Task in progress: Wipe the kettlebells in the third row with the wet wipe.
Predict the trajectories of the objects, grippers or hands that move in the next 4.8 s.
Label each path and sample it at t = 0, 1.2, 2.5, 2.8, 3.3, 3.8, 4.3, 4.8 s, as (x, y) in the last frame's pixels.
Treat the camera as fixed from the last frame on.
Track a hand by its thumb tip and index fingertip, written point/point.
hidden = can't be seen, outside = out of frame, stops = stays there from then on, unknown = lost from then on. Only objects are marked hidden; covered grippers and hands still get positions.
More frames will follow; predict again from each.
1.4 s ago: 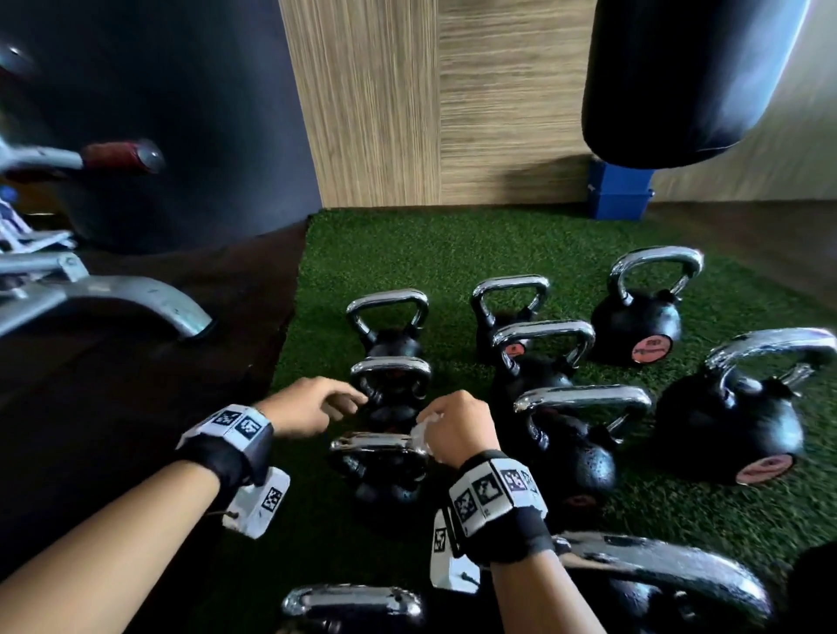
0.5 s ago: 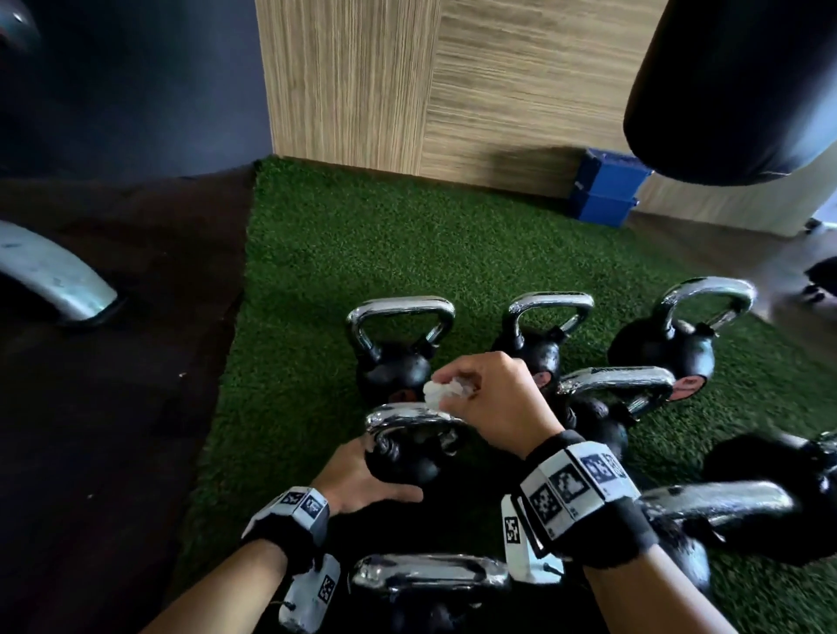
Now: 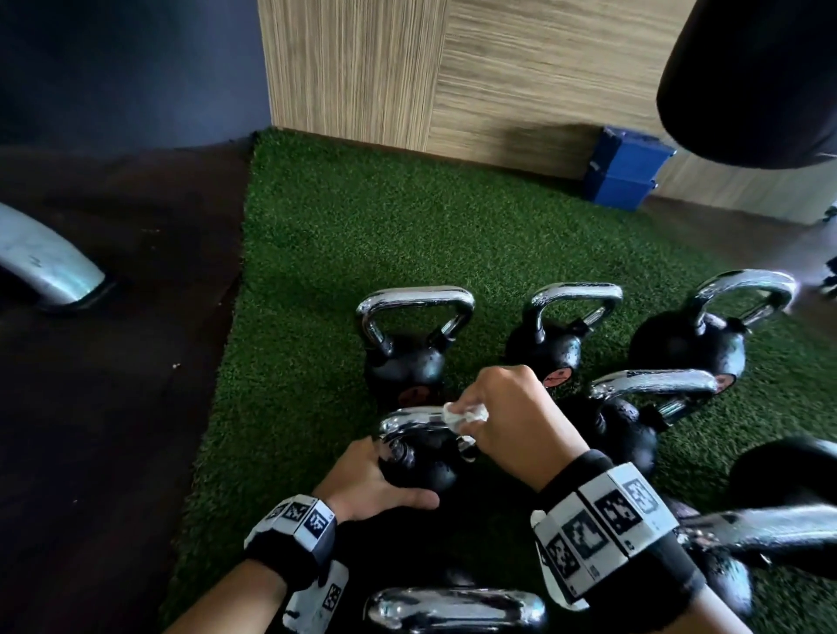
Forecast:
white wet wipe: (464, 416) (489, 460) (443, 390) (439, 403) (392, 418) (383, 462) (389, 434) (434, 390)
black kettlebell with chrome handle: (422, 452) (434, 453) (443, 457) (452, 450) (441, 456) (438, 455) (440, 445) (445, 440)
left hand: (440, 503)/(427, 463) (438, 508)/(427, 460) (432, 394)/(438, 374) (439, 402)/(434, 404) (382, 434)/(384, 414) (384, 465)/(385, 446) (390, 432)/(393, 425) (435, 406)/(432, 395)
right hand: (453, 421)/(451, 411) (492, 457)/(492, 449) (511, 445)/(490, 387) (456, 474)/(464, 458) (454, 472)/(462, 454) (455, 468)/(458, 446) (474, 498)/(481, 483) (450, 452)/(451, 431)

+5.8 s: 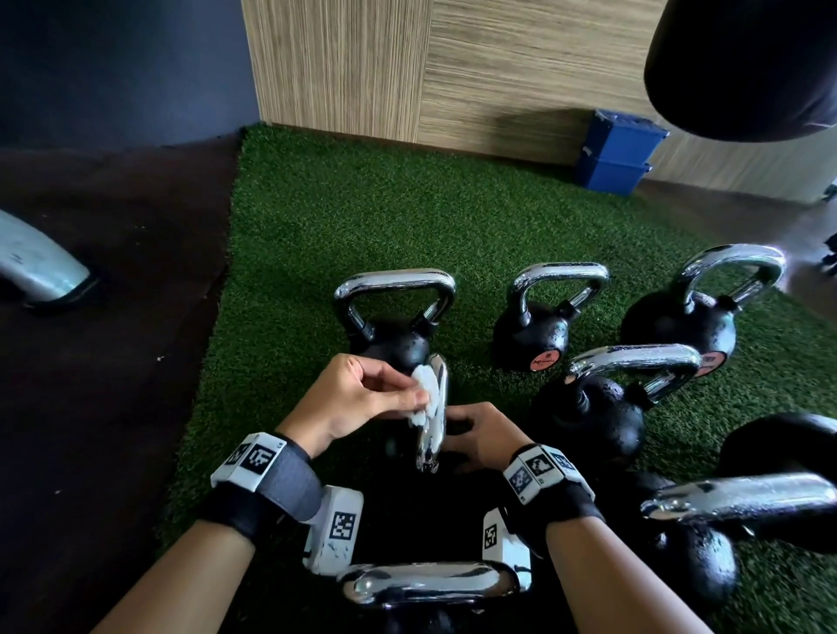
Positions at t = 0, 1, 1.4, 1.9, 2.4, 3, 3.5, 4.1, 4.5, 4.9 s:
white wet wipe: (424, 392) (402, 468) (406, 360) (453, 355) (442, 370) (430, 387) (413, 439) (424, 454) (423, 458) (416, 430)
black kettlebell with chrome handle: (425, 426) (423, 423) (423, 428) (423, 428) (423, 424) (416, 419) (407, 408) (410, 417) (412, 421) (416, 422)
left hand: (421, 399)/(417, 390) (402, 476)/(407, 460) (395, 368)/(399, 355) (395, 435)/(398, 373) (445, 483)/(428, 376) (432, 480)/(423, 379) (427, 471)/(424, 424) (430, 482)/(431, 410) (427, 490)/(426, 384) (428, 487)/(434, 392)
right hand: (421, 439)/(417, 423) (424, 442)/(420, 423) (416, 375)/(410, 336) (453, 365)/(455, 346) (432, 403)/(435, 395) (433, 395)/(431, 373) (417, 451)/(423, 432) (427, 448)/(413, 447) (424, 447)/(408, 443) (418, 423)/(407, 412)

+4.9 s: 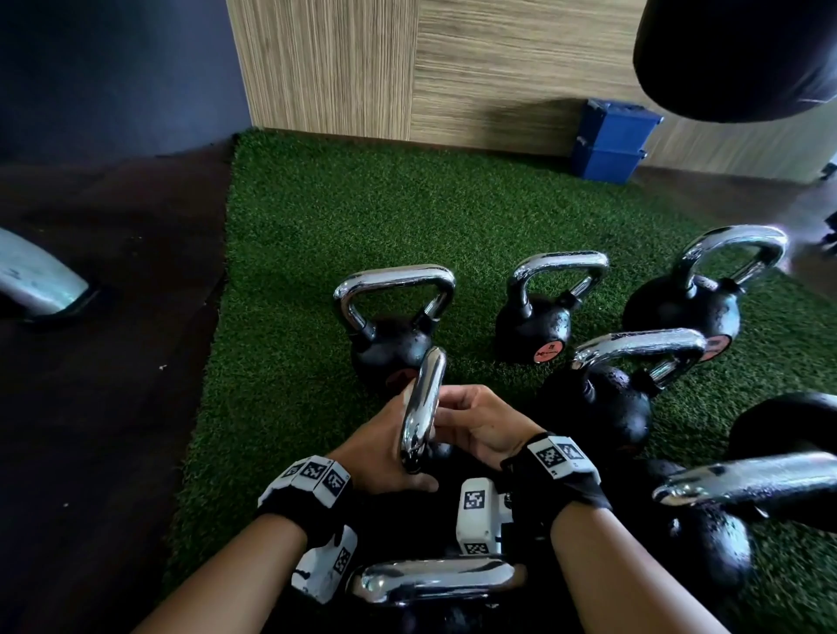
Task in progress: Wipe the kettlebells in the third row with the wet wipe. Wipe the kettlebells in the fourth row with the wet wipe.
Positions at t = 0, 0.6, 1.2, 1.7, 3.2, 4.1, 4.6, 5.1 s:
white wet wipe: (423, 426) (411, 387) (411, 384) (454, 367) (425, 244) (423, 269) (461, 292) (450, 322)
black kettlebell with chrome handle: (422, 418) (424, 420) (427, 417) (425, 411) (425, 439) stops
left hand: (438, 483)/(439, 388) (438, 485)/(436, 381) (442, 484)/(435, 394) (429, 447)/(445, 366) (383, 325)/(382, 305) (379, 337)/(376, 329) (379, 338)/(378, 329) (382, 333)/(364, 346)
right hand: (424, 419)/(413, 409) (428, 390)/(443, 387) (439, 393)/(442, 402) (449, 379)/(423, 350) (418, 253)/(415, 227) (427, 268)/(412, 260) (459, 293)/(448, 280) (452, 332)/(448, 315)

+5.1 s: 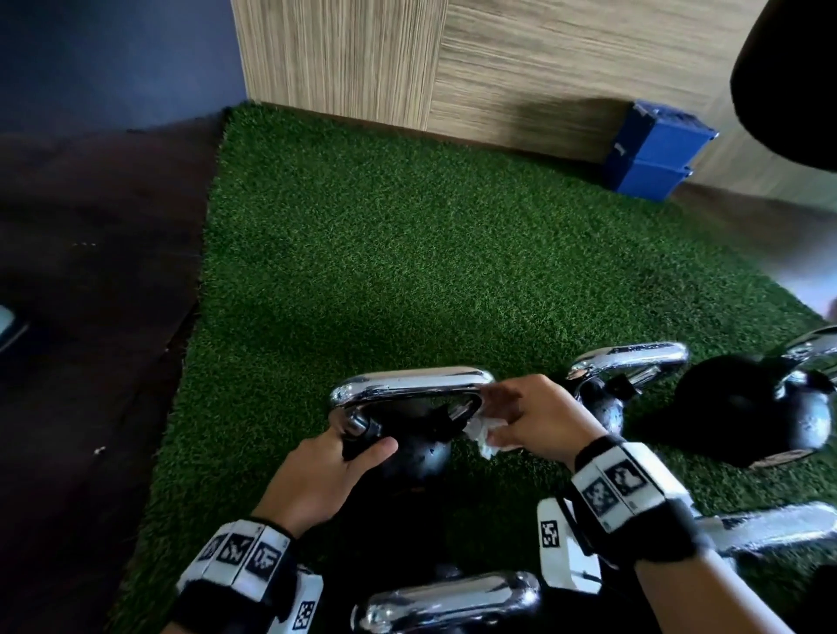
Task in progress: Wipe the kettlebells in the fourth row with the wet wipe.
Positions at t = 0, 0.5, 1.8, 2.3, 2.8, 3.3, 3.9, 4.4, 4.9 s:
white wet wipe: (484, 433) (420, 416) (334, 400) (334, 439) (387, 375) (397, 357) (417, 374) (423, 446) (411, 476)
black kettlebell with chrome handle: (409, 427) (400, 439) (409, 428) (412, 429) (412, 415) stops
left hand: (392, 443)/(366, 442) (399, 412)/(429, 416) (324, 408)/(322, 378) (346, 443)/(338, 420) (389, 362)/(382, 352) (396, 352)/(393, 339) (412, 375)/(410, 355) (422, 461)/(412, 435) (417, 489)/(418, 465)
right hand: (486, 447)/(482, 423) (421, 430)/(438, 394) (440, 438)/(441, 409) (440, 438)/(443, 413) (464, 482)/(454, 473) (408, 437)/(408, 424) (413, 434)/(416, 420) (416, 434)/(410, 420) (419, 438)/(414, 428)

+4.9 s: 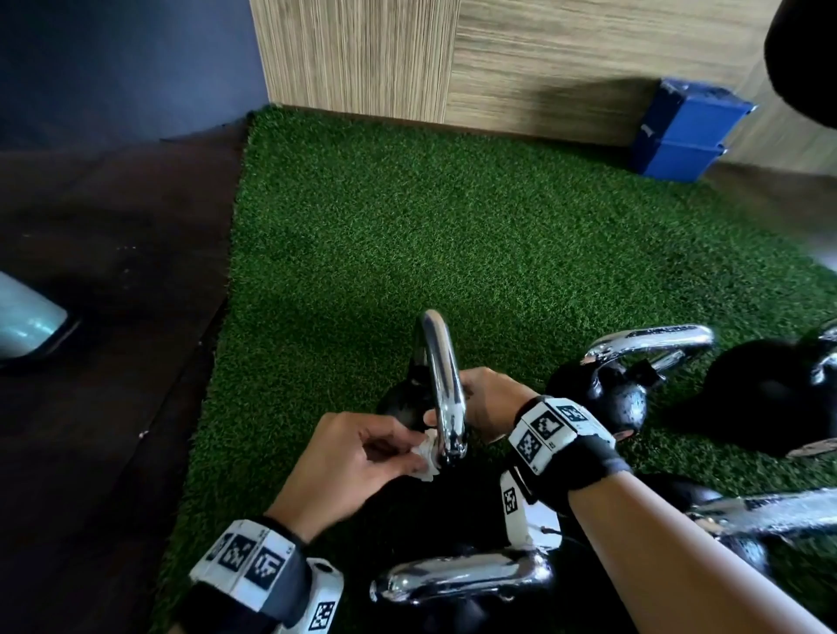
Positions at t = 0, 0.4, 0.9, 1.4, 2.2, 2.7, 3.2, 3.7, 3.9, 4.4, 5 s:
white wet wipe: (425, 455) (418, 360) (485, 343) (480, 356) (461, 325) (444, 334) (437, 346) (433, 388) (435, 397) hidden hidden
black kettlebell with chrome handle: (433, 395) (435, 405) (435, 405) (436, 401) (435, 398) (435, 382) (432, 376) (431, 376) (433, 381) (431, 391) (428, 395)
left hand: (431, 467)/(431, 445) (416, 364)/(404, 364) (405, 461)/(383, 346) (438, 469)/(429, 370) (438, 470)/(428, 369) (435, 457)/(431, 365) (437, 430)/(440, 360) (435, 442)/(443, 367) (438, 447)/(443, 383) (433, 465)/(434, 377) (432, 471)/(422, 371)
right hand: (435, 422)/(429, 411) (436, 376)/(427, 332) (480, 355)/(483, 342) (470, 358)/(478, 346) (457, 330)/(460, 317) (453, 343)/(448, 322) (435, 365)/(445, 345) (433, 406)/(424, 380) (431, 408)/(427, 403) (435, 420)/(416, 411) (430, 395)/(413, 378)

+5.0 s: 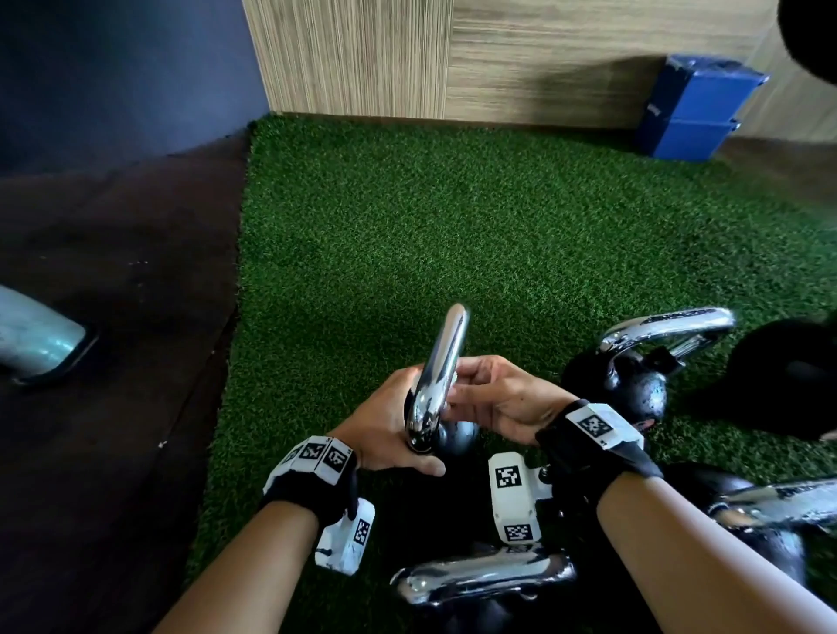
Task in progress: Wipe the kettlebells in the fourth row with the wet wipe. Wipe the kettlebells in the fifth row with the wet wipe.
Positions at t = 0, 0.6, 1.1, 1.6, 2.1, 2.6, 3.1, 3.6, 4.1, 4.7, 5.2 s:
white wet wipe: hidden (424, 360) (440, 330) (433, 354) (481, 350) (507, 372) (712, 259) (736, 288) (721, 298) (682, 312) (717, 316)
left hand: (447, 470)/(432, 369) (447, 473)/(427, 370) (448, 473)/(428, 368) (457, 473)/(428, 365) (439, 435)/(415, 359) (406, 422)/(403, 419) (478, 282)/(506, 268) (591, 399)/(550, 354) (657, 408)/(562, 368) (619, 366)/(604, 350) (622, 369)/(600, 353)
right hand: (441, 393)/(422, 376) (432, 368)/(455, 357) (458, 335)/(469, 344) (456, 355)/(464, 351) (477, 352)/(459, 332) (500, 371)/(490, 355) (702, 260)/(713, 277) (735, 294)/(720, 278) (717, 292)/(705, 284) (686, 319)/(669, 297) (728, 302)/(725, 307)

